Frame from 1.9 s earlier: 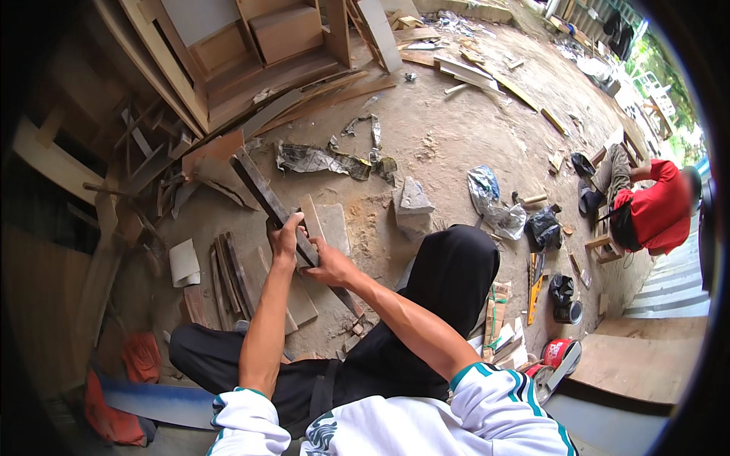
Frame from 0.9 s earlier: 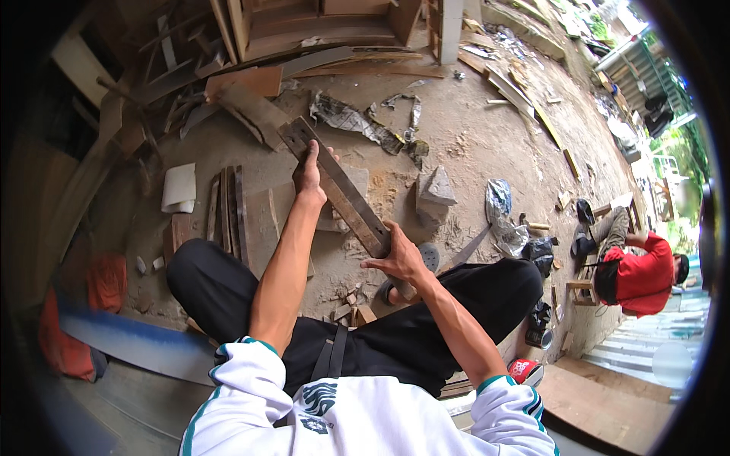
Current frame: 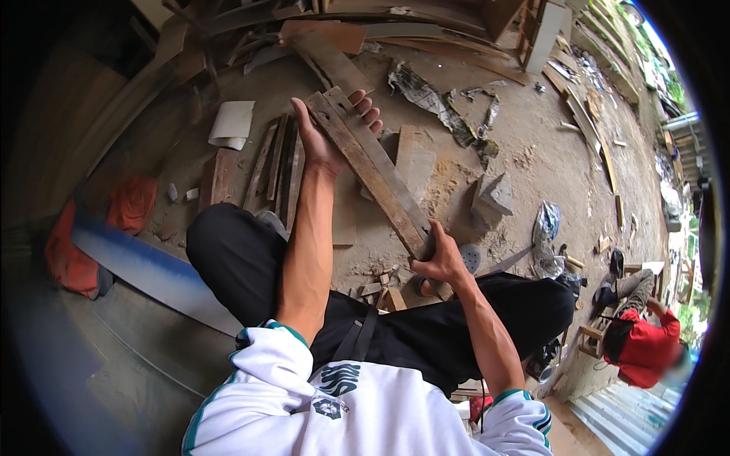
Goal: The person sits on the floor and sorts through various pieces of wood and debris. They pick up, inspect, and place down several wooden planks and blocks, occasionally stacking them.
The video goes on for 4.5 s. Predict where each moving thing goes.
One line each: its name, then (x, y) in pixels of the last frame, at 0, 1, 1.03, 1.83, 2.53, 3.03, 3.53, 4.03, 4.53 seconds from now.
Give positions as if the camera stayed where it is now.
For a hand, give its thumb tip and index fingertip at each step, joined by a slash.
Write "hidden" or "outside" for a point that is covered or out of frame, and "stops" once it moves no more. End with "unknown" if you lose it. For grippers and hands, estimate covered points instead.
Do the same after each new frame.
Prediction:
brown wooden slat: (364, 177) (307, 181) (306, 183) (304, 221) (294, 217) (314, 197) stops
brown wooden slat: (379, 168) (320, 168) (318, 169) (308, 210) (386, 218) (411, 234) (413, 228) (418, 221) (402, 217)
left hand: (290, 102)/(362, 95) (205, 131)/(276, 114) (205, 136)/(270, 120) (220, 177)/(243, 165) (259, 159)/(264, 167) (304, 132)/(304, 143) (311, 132)/(310, 153) (309, 139)/(309, 165) (304, 144)/(307, 170)
right hand: (416, 263)/(428, 219) (387, 251)/(395, 208) (384, 252)/(390, 208) (362, 250)/(366, 236) (409, 246)/(433, 252) (439, 260)/(447, 260) (428, 244)/(450, 254) (430, 231)/(451, 239) (418, 226)/(439, 240)

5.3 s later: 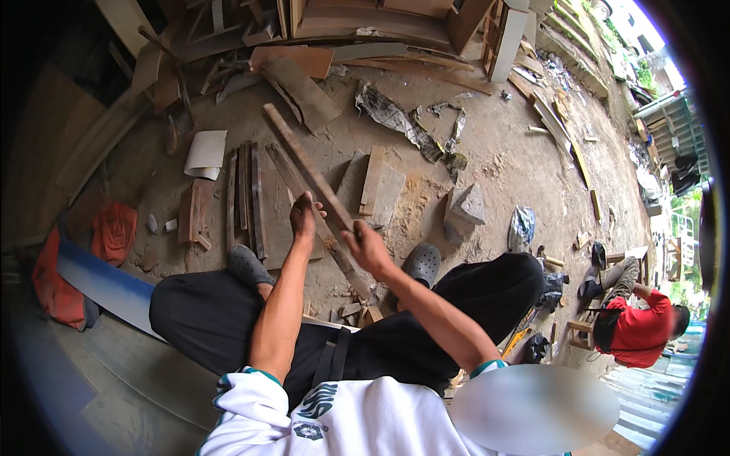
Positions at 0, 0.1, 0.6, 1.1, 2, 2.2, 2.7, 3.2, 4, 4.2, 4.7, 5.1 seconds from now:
brown wooden slat: (318, 226) (302, 224) (303, 234) (277, 222) (222, 229) (212, 224) (214, 236) (214, 236) hidden hidden hidden hidden
brown wooden slat: (318, 182) (293, 195) (298, 223) (278, 219) (219, 216) (211, 211) (220, 205) stops
pale stained wooden board: (277, 205) (277, 205) (277, 205) (277, 205) (277, 205) (277, 205) (277, 205) (271, 200) (270, 218) (268, 226) (265, 224) (277, 232)
brown wooden board: (303, 206) (303, 206) (303, 206) (303, 206) (303, 206) (303, 206) (303, 206) (303, 206) (303, 206) (303, 206) (290, 199) (295, 193)
left hand: (301, 195)/(311, 200) (285, 197)/(302, 200) (295, 200)/(302, 210) (298, 212)/(289, 220) (230, 237)/(217, 231) (218, 239)/(206, 231) (258, 226)/(245, 218) (300, 243)/(276, 222) (257, 246)/(257, 235) (254, 257)/(255, 245) (257, 259)/(250, 248) (265, 252)/(264, 242)
right hand: (343, 233)/(353, 228) (327, 244)/(334, 228) (323, 278)/(329, 240) (314, 283)/(326, 255) (338, 290)/(348, 282) (342, 285)/(351, 280) (345, 287)/(353, 281) (348, 287)/(357, 284) (329, 254)/(337, 253) (320, 249)/(332, 246) (294, 255)/(305, 253) (309, 226)/(316, 226)

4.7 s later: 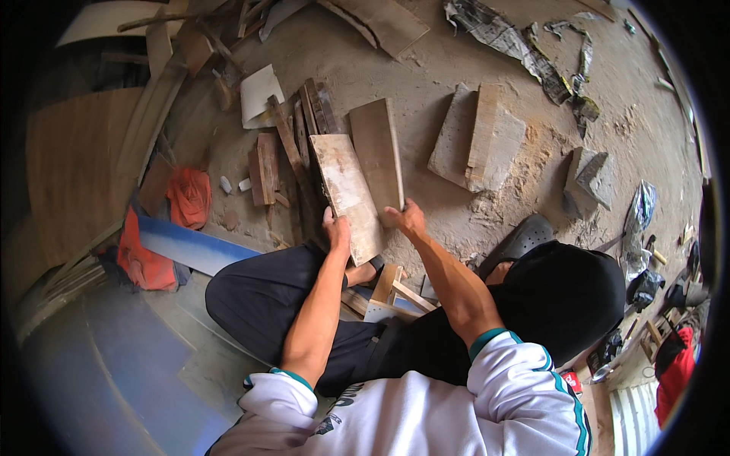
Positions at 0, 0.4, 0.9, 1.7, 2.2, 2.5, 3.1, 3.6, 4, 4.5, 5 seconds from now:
pale stained wooden board: (347, 196) (363, 196) (364, 202) (349, 221) (374, 202) (398, 202) (405, 193) stops
brown wooden board: (378, 157) (382, 154) (405, 116) (390, 135) (392, 112) stops
wooden batten with lighter side: (316, 108) (316, 108) (316, 108) (316, 108) (316, 108) (316, 108) (330, 144) (333, 136) (333, 141) (357, 165) (380, 40)
dark wooden batten: (326, 109) (326, 109) (326, 109) (326, 109) (326, 109) (326, 109) (340, 144) (343, 136) (345, 144) (370, 166) (414, 44)
left hand: (344, 221)/(337, 204) (353, 211)/(353, 198) (343, 210)/(358, 203) (339, 214)/(352, 212) (369, 197)/(353, 198) (400, 198)/(374, 197) (368, 197)/(363, 202) (370, 185)/(338, 179) (375, 186)/(342, 179) (405, 204)/(391, 192) (438, 211)/(399, 184)
right hand: (388, 211)/(401, 205) (404, 185)/(413, 182) (417, 135)/(423, 132) (418, 186)/(424, 162) (413, 203)/(408, 210) (425, 215)/(435, 222) (439, 208)/(456, 216) (445, 228)/(459, 219) (441, 227)/(454, 216) (387, 190)/(390, 196) (386, 157)/(392, 146)

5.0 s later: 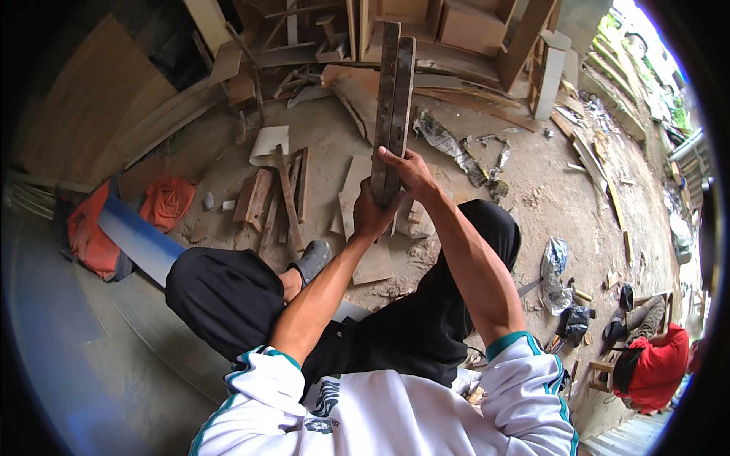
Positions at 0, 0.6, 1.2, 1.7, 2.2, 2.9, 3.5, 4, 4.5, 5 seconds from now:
wooden batten with lighter side: (384, 114) (445, 152) (429, 184) (425, 178) (451, 179) (454, 181) (483, 215) (487, 194) (479, 177) (447, 178)
dark wooden batten: (400, 119) (459, 153) (441, 186) (434, 176) (457, 181) (459, 180) (488, 213) (491, 193) (483, 177) (453, 177)
short wooden block: (419, 207) (419, 207) (419, 207) (419, 207) (419, 207) (419, 207) (424, 194) (418, 190) (416, 123) (416, 123)
left hand: (399, 195)/(377, 184) (431, 217)/(425, 217) (442, 196)/(442, 201) (425, 185)/(428, 191) (424, 185)/(424, 192) (403, 175)/(404, 185) (429, 227)/(409, 219) (424, 214)/(404, 194) (409, 175)/(397, 160) (415, 223)/(419, 234)
right hand: (382, 151)/(381, 155) (442, 177)/(439, 177) (423, 256)/(426, 255) (410, 248)/(414, 246) (408, 250)/(414, 243) (408, 269)/(423, 260) (443, 271)/(455, 278) (442, 276)/(452, 283) (437, 267)/(446, 274) (419, 238)/(414, 248)

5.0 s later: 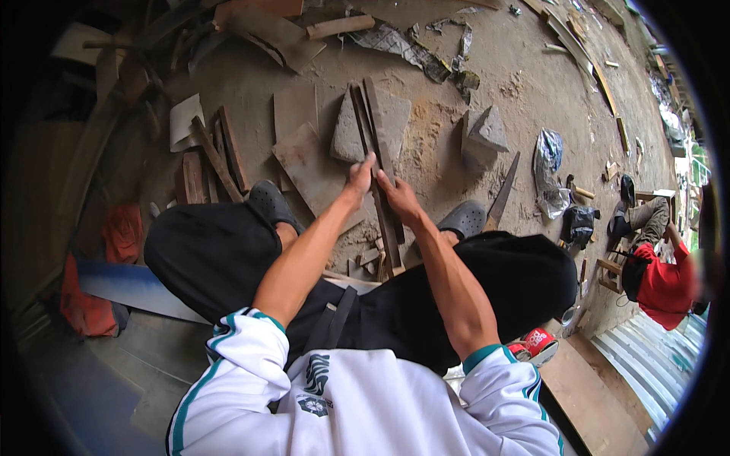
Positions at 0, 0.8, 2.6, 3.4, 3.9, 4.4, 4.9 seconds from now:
wooden batten with lighter side: (371, 171) (340, 168) (335, 176) (347, 163) (367, 155) (387, 156) (393, 169)
dark wooden batten: (383, 160) (352, 170) (348, 168) (359, 159) (382, 154) (442, 160) (461, 186)
left hand: (370, 153)/(380, 162) (332, 155)/(357, 162) (337, 149)/(339, 153) (356, 152)/(361, 152) (374, 141)/(379, 147) (393, 125)/(397, 133) (398, 141)/(406, 153)
right hand: (380, 174)/(377, 183) (348, 199)/(356, 197) (355, 225)/(368, 205) (365, 175)/(365, 180) (381, 158)/(381, 165) (443, 163)/(436, 162) (481, 172)/(461, 173)

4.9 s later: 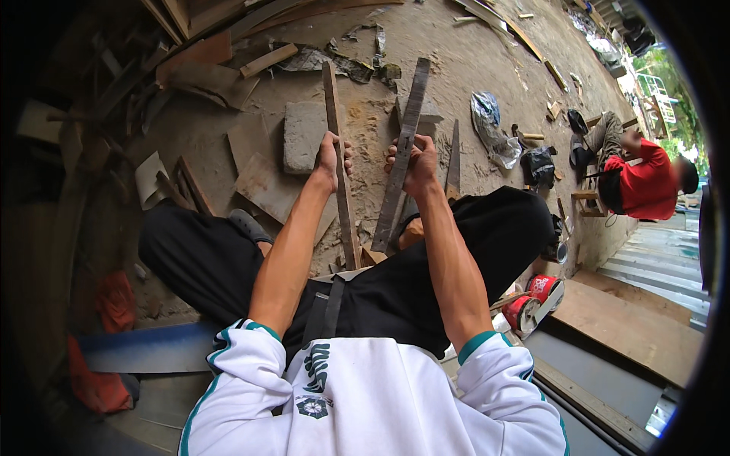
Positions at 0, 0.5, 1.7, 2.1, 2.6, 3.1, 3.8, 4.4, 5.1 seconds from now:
wooden batten with lighter side: (340, 162) (318, 166) (301, 161) (297, 134) (284, 144) (281, 152) (298, 169) (297, 166) (308, 175)
left hand: (337, 136)/(347, 145) (315, 141)/(325, 150) (297, 142)/(306, 146) (311, 128)/(317, 145) (307, 142)/(303, 138) (312, 155)/(308, 147) (322, 167)/(324, 163) (323, 165)/(319, 156) (317, 169)/(313, 176)
right hand: (416, 136)/(398, 143) (409, 132)/(393, 139) (392, 153)/(395, 153) (397, 150)/(398, 152) (406, 142)/(404, 145) (397, 153)/(394, 157) (387, 153)/(386, 159) (395, 152)/(393, 159) (397, 151)/(396, 158)

